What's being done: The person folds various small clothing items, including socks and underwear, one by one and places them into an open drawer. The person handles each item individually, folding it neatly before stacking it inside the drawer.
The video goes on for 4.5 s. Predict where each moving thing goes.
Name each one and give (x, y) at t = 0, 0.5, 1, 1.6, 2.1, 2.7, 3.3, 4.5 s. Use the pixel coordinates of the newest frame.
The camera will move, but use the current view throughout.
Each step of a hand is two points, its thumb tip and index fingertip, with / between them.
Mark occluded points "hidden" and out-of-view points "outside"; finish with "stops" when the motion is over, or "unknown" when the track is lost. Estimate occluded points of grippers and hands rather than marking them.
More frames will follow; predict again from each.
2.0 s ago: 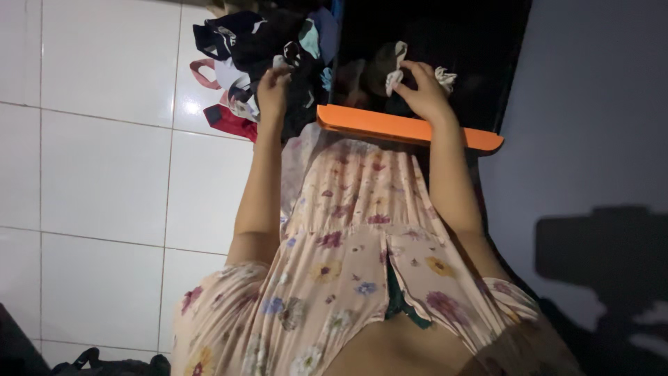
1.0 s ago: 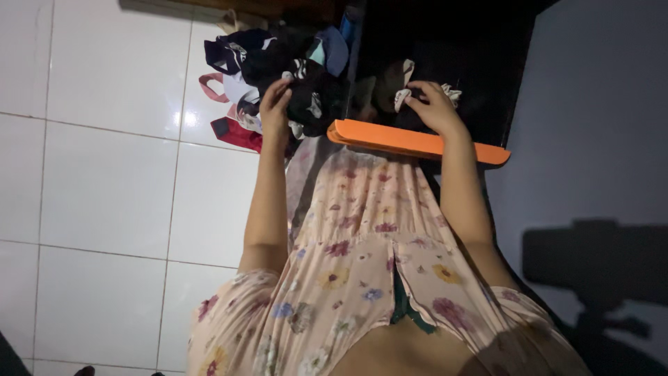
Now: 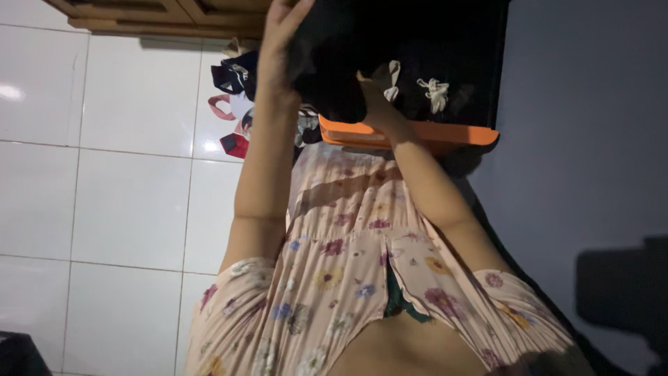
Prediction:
black socks with white stripes: (329, 63) (360, 68) (379, 71) (382, 60) (380, 81) stops
left hand: (303, 9)/outside (334, 20)/(337, 1) (369, 77)/(370, 60) (365, 67)/(365, 56) (344, 57)/(353, 65) (359, 84)/(355, 63) (361, 86)/(360, 61) (362, 92)/(357, 53)
right hand: (339, 102)/(335, 74) (386, 66)/(377, 75) (410, 55)/(397, 61) (385, 74)/(403, 60) (419, 58)/(414, 53) (396, 81)/(401, 55) (389, 89)/(396, 52) (377, 91)/(394, 51)

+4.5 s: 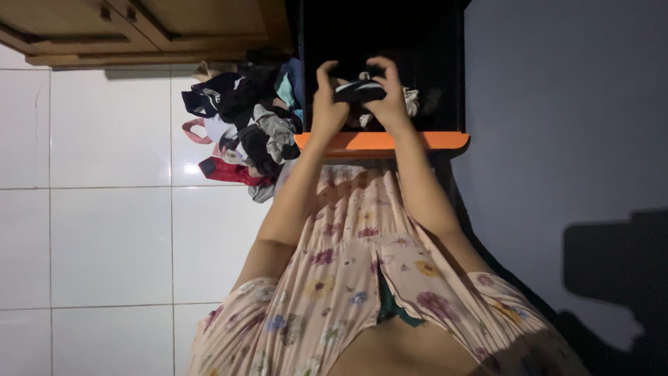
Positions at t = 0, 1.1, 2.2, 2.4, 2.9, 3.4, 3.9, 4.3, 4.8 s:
left hand: (344, 101)/(335, 64) (352, 99)/(338, 58) (346, 95)/(331, 62) (356, 111)/(351, 76) (343, 97)/(329, 63) (336, 92)/(327, 63) (348, 103)/(344, 86) (360, 97)/(361, 76) (359, 102)/(360, 80)
right hand: (359, 100)/(372, 60) (360, 93)/(379, 50) (355, 97)/(381, 50) (361, 85)/(387, 46) (355, 96)/(389, 47) (356, 110)/(365, 66) (355, 102)/(359, 61) (385, 97)/(370, 65) (377, 102)/(372, 67)

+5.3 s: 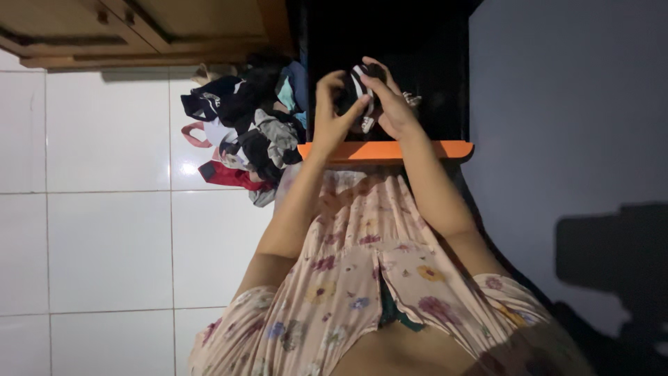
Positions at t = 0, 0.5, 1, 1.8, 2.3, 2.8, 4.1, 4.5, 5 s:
black socks with white stripes: (357, 90) (349, 73) hidden hidden hidden hidden hidden hidden hidden
gray sock: (274, 132) (274, 132) (274, 132) (283, 112) (287, 116) (266, 88) (329, 78) hidden hidden
left hand: (365, 100)/(345, 81) (317, 80)/(312, 59) (349, 85)/(355, 76) (278, 106)/(278, 97) (276, 114)/(274, 100) (258, 87)/(254, 85) (276, 98)/(272, 91) (286, 123)/(286, 119) (275, 119)/(272, 117)
right hand: (370, 78)/(367, 57) (345, 59)/(352, 44) (346, 17)/(336, 20) (333, 90)/(341, 55) (319, 103)/(320, 72) (309, 93)/(310, 66) (337, 83)/(335, 68) (338, 87)/(335, 79) (338, 87)/(334, 82)

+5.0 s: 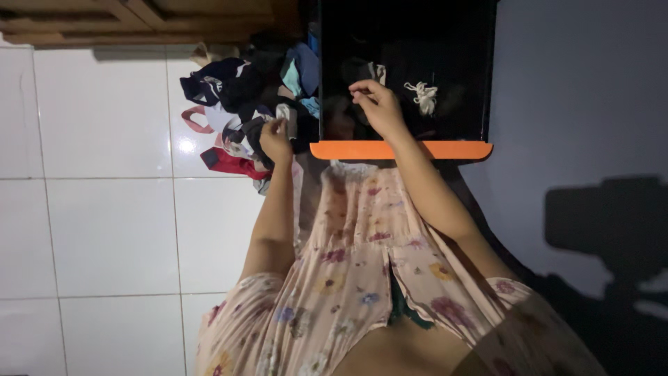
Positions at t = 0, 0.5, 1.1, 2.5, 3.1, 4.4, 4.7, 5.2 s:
white sock: (286, 118) (278, 75) (381, 53) (376, 102) stops
dark charcoal socks: hidden (289, 121) (289, 121) (289, 121) (273, 118) (389, 30) (396, 13) (382, 31)
left hand: (284, 120)/(281, 118) (278, 83)/(261, 78) (369, 54)/(373, 23) (274, 92)/(273, 92) (268, 134)/(264, 119) (360, 54)/outside (393, 16)/outside (383, 41)/(374, 21)
right hand: (355, 94)/(351, 88) (350, 87)/(349, 75) (399, 92)/(409, 41) (362, 88)/(363, 75) (362, 84)/(361, 72) (426, 9)/outside (396, 28)/(399, 8) (383, 48)/(382, 29)

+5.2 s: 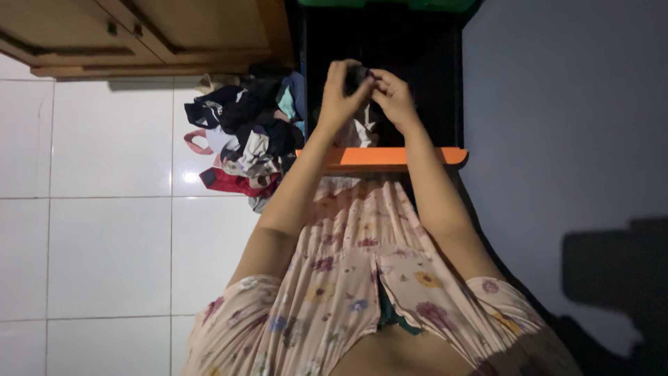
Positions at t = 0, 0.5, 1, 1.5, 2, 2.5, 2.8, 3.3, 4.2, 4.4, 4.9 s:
dark charcoal socks: (358, 77) (364, 84) (357, 83) (358, 80) (356, 78) (356, 77) (359, 82) (362, 87) (358, 79) (364, 79) (344, 77)
left hand: (366, 82)/(357, 65) (354, 91)/(351, 65) (346, 89)/(338, 58) (342, 91)/(334, 54) (345, 89)/(335, 52) (339, 87)/(336, 55) (350, 81)/(356, 74) (351, 77)/(367, 77) (361, 104)/(363, 91) (366, 97)/(369, 90) (355, 79)/(351, 81)
right hand: (369, 87)/(368, 70) (369, 93)/(369, 65) (366, 95)/(369, 68) (362, 95)/(369, 64) (364, 98)/(377, 61) (361, 100)/(374, 55) (361, 82)/(383, 43) (380, 70)/(374, 59) (366, 81)/(363, 73) (373, 79)/(370, 65) (372, 74)/(371, 75)

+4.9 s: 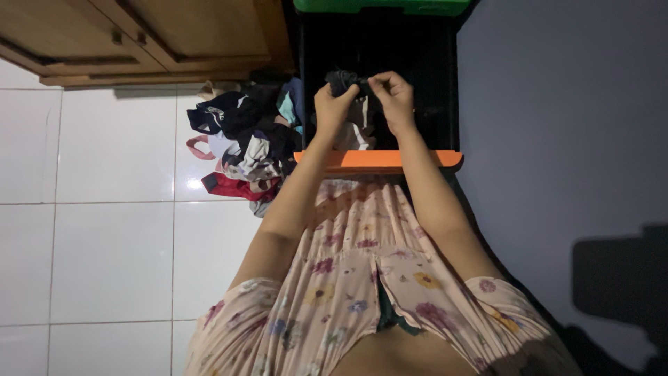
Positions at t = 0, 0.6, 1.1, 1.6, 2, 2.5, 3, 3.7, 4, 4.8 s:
dark charcoal socks: (344, 84) (355, 82) (355, 84) (374, 90) (372, 82) (363, 82) (349, 73) (348, 75) (347, 70) (351, 77)
left hand: (356, 85)/(351, 87) (344, 74)/(354, 75) (362, 82)/(365, 84) (373, 97)/(364, 88) (364, 99)/(367, 85) (357, 90)/(361, 85) (350, 85)/(354, 79) (352, 82)/(352, 77) (346, 77)/(350, 79) (352, 78)/(353, 74)
right hand: (372, 80)/(371, 81) (385, 73)/(384, 74) (380, 76)/(380, 73) (403, 66)/(398, 73) (405, 66)/(402, 62) (376, 84)/(381, 76) (370, 86)/(375, 78) (359, 86)/(363, 81) (363, 86)/(364, 83) (359, 90)/(365, 73)

